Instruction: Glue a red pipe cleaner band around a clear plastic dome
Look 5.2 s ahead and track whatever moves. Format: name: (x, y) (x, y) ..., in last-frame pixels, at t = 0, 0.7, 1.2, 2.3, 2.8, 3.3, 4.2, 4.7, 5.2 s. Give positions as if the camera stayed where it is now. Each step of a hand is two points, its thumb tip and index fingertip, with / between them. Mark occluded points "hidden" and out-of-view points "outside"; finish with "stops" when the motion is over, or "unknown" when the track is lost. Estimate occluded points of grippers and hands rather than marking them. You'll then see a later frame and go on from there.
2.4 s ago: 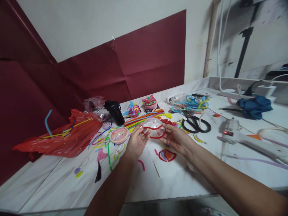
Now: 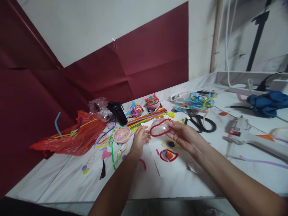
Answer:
clear plastic dome with red pipe cleaner band: (161, 127) (157, 137) (158, 137) (152, 132) (153, 134) (155, 134) (157, 133) stops
white hot glue gun with orange trigger: (244, 133) (244, 133) (244, 133) (244, 133) hidden hidden (186, 105) (178, 110) (178, 113)
left hand: (145, 126)/(148, 127) (156, 135)/(154, 126) (156, 135)/(156, 127) (148, 128)/(151, 124) (150, 130)/(152, 127) (158, 136)/(151, 124) (155, 132)/(155, 131) (159, 136)/(158, 135) (158, 135)/(159, 135)
right hand: (169, 126)/(170, 120) (164, 133)/(165, 125) (164, 132)/(165, 124) unknown

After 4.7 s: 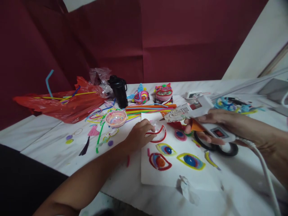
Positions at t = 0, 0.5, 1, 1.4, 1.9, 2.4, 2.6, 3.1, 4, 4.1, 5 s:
white hot glue gun with orange trigger: (200, 114) (196, 118) (193, 120) (192, 121) (191, 121) (192, 120) (192, 120) (192, 120) (190, 121) stops
right hand: (195, 119)/(192, 130) (190, 123)/(192, 137) (187, 126)/(189, 138) (186, 128)/(188, 139) (186, 126)/(190, 142) (186, 126)/(192, 140) (187, 126)/(192, 140) (186, 125)/(193, 141) (183, 125)/(189, 143) stops

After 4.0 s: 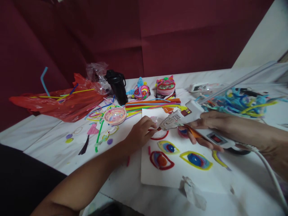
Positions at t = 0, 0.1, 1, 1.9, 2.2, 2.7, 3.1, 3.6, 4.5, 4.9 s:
white hot glue gun with orange trigger: (194, 118) (194, 118) (194, 118) (194, 118) (194, 118) (195, 118) (196, 117) (200, 114) (204, 112) (204, 112)
left hand: (157, 131)/(156, 130) (157, 131)/(156, 129) (157, 133)/(155, 128) (154, 132)/(155, 128) (153, 132)/(155, 128) (152, 133)/(155, 128) (152, 132)/(154, 129) (154, 133)/(155, 128) (154, 129)/(155, 126) (158, 132)/(157, 123)
right hand: (186, 122)/(192, 143) (186, 122)/(191, 143) (185, 124)/(190, 142) (185, 124)/(191, 143) (186, 124)/(194, 144) (186, 122)/(194, 143) (187, 121)/(193, 143) (191, 120)/(201, 140) (196, 117)/(206, 137) (197, 116)/(200, 134)

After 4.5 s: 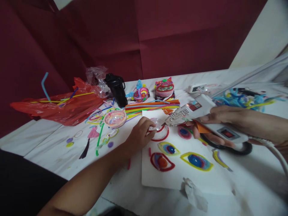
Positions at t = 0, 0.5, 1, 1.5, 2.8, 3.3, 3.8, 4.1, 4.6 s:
white hot glue gun with orange trigger: (203, 113) (203, 112) (203, 112) (203, 113) hidden hidden hidden outside outside
right hand: (196, 118)/(207, 138) (197, 117)/(201, 135) (197, 118)/(203, 137) (196, 118)/(204, 137) unknown

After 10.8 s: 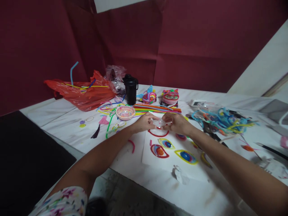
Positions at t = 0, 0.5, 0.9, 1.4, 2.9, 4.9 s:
left hand: (156, 128)/(160, 122) (158, 128)/(159, 121) (158, 128)/(159, 121) (157, 128)/(159, 121) (148, 129)/(153, 115) unknown
right hand: (162, 128)/(163, 121) (162, 128)/(163, 121) (164, 128)/(163, 120) (167, 127)/(164, 120) (170, 130)/(163, 119) (201, 120)/(193, 123)

